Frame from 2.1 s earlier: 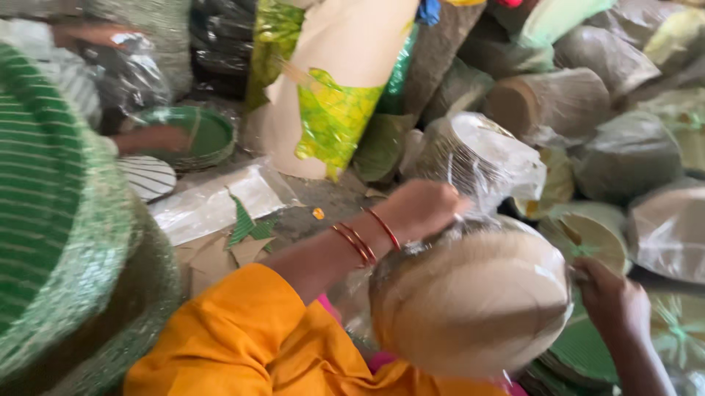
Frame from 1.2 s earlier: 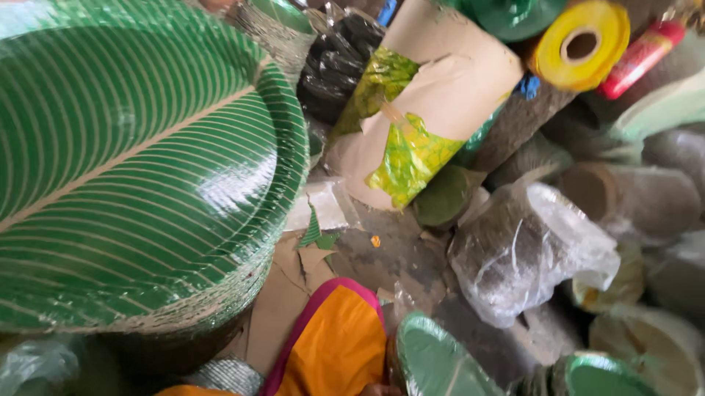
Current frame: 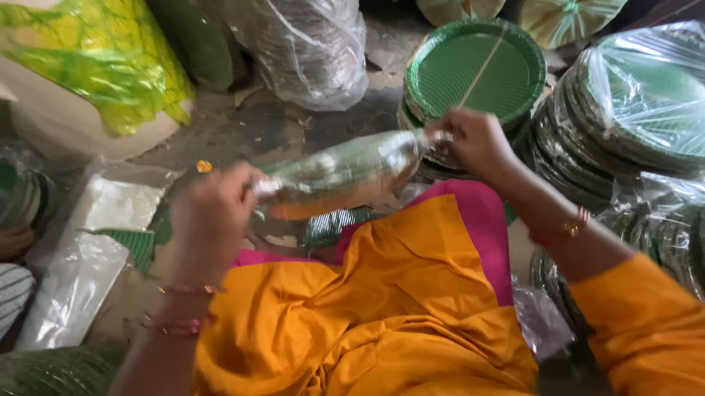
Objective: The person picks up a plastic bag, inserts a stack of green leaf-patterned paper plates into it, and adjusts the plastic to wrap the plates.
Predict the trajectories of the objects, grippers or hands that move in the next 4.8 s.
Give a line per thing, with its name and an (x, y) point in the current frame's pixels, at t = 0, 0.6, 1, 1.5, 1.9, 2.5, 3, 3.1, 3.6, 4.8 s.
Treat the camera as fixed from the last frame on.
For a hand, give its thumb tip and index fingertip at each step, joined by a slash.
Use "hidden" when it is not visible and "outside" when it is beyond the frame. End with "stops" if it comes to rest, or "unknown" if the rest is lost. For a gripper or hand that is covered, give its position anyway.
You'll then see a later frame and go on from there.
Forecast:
plastic-wrapped stack of green plates: (344, 174) (363, 198) (369, 200) (367, 201) (364, 196) (355, 194) (341, 189) (341, 189) (355, 194) (345, 184)
left hand: (260, 193)/(262, 183) (309, 268)/(292, 248) (317, 281)/(295, 252) (325, 285)/(302, 259) (322, 281)/(301, 256) (325, 281)/(304, 257) (323, 282)/(299, 258) (321, 281)/(296, 258) (319, 280)/(298, 256) (334, 276)/(343, 253)
right hand: (438, 144)/(433, 135) (453, 222)/(452, 215) (463, 217)/(450, 205) (450, 211)/(451, 208) (438, 214)/(446, 207) (431, 212)/(433, 206) (395, 217)/(417, 201) (398, 220)/(416, 210) (429, 218)/(432, 214) (394, 236)/(420, 193)

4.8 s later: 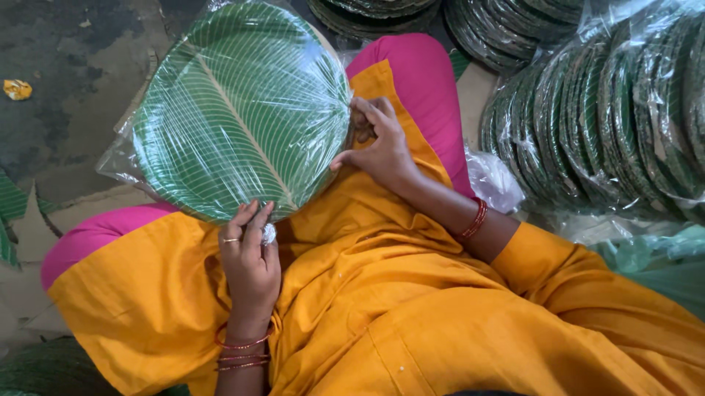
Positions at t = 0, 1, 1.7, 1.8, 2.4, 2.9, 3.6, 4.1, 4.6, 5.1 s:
plastic-wrapped stack of green plates: (242, 112) (260, 118) (275, 127) (274, 130) (264, 142) (265, 145) (270, 119) (280, 112) (271, 115) (263, 121)
left hand: (269, 233)/(270, 206) (262, 236)/(268, 205) (253, 241)/(255, 218) (251, 239)/(245, 224) (258, 263)/(274, 238) (244, 266)/(257, 245) (180, 209)/(184, 209) (229, 209)/(202, 190) (257, 207)/(213, 199) (205, 220)/(188, 211)
right hand: (331, 162)/(350, 97) (342, 150)/(360, 108) (354, 173)/(348, 129) (359, 160)/(344, 129) (358, 158)/(341, 140) (359, 162)/(341, 144) (338, 195)/(330, 190) (333, 193)/(324, 186) (335, 189)/(330, 183) (340, 194)/(329, 178)

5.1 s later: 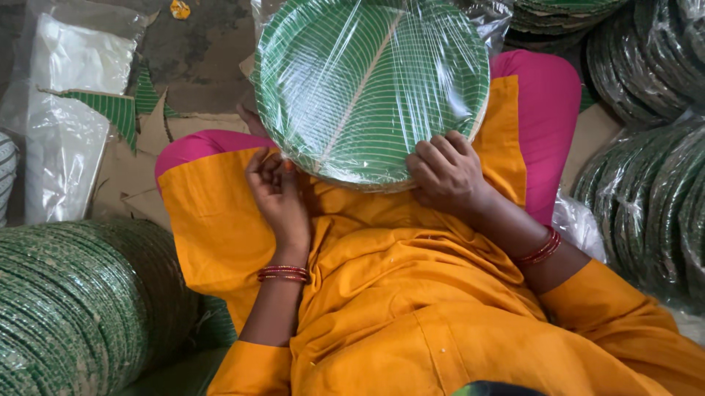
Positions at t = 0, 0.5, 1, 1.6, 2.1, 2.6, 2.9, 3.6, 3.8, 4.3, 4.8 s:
plastic-wrapped stack of green plates: (371, 88) (363, 97) (347, 89) outside outside stops
clear plastic bag: hidden hidden hidden hidden hidden (546, 221) (553, 211) (553, 210) (557, 202) (567, 186) outside
left hand: (287, 164)/(275, 152) (294, 167)/(284, 156) (289, 165)/(279, 163) (313, 167)/(309, 157) (320, 170)/(316, 160) (322, 169)/(318, 161) (324, 172)/(319, 164) (327, 169)/(322, 162) (329, 170)/(324, 163) (334, 170)/(330, 162) (333, 164)/(328, 157)
right hand: (414, 178)/(412, 159) (413, 171)/(411, 152) (416, 166)/(412, 152) outside outside (541, 176)/(547, 172) (561, 161)/(564, 157) (568, 140)/(565, 140) (567, 125)/(572, 126) (603, 112)/(615, 112) outside

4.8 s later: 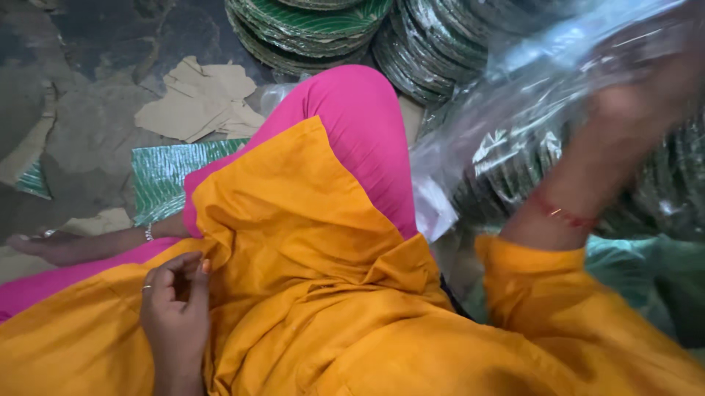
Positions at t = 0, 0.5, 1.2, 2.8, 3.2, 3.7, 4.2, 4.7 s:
clear plastic bag: (523, 99) (216, 73) (113, 99) (166, 72) (147, 58) (112, 33) outside outside
left hand: (202, 265)/(193, 259) (197, 212)/(140, 174) (32, 144)/(39, 115) (117, 231)/(106, 214) (84, 192)/(69, 186) (44, 119)/(130, 100) outside (70, 171)/(72, 176)
right hand: (644, 32)/(627, 20) outside (128, 58)/(122, 23) outside unknown

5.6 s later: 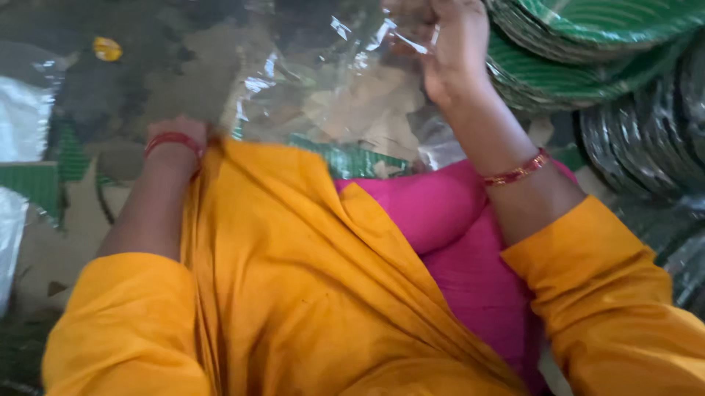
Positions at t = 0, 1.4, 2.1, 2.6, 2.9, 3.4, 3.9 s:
clear plastic bag: (325, 72) (309, 52) (344, 48) (352, 55) (348, 64) (335, 79) (310, 87)
left hand: (197, 138)/(195, 134) (160, 40)/(196, 37) (295, 97)/(281, 93) (291, 93)/(305, 103) (321, 103)/(340, 139) (322, 113)/(313, 123) (296, 103)/(276, 107)
right hand: outside (443, 5)/outside (386, 100)/(396, 44) (359, 127)/(333, 80) (369, 127)/(341, 93) (326, 144)/(329, 118) (368, 66)/(375, 64)

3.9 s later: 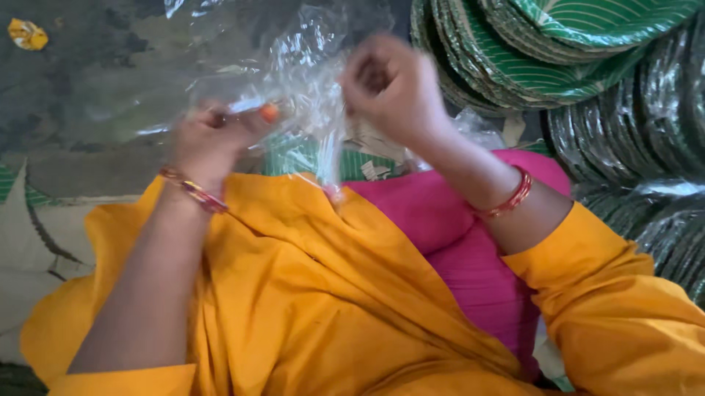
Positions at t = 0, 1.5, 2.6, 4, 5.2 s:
clear plastic bag: (281, 99) (257, 137) (263, 93) (245, 119) (258, 98)
stack of green leaf-patterned plates: (584, 17) (584, 17) (581, 3) (421, 269) (394, 206)
left hand: (265, 115)/(244, 119) (363, 204)/(370, 209) (321, 99)/(316, 107) (340, 107)/(334, 94) (316, 204)/(351, 187)
right hand: (344, 78)/(351, 76) (312, 186)/(292, 156) (636, 19)/(613, 18) (390, 163)/(362, 125) (463, 123)/(467, 76)

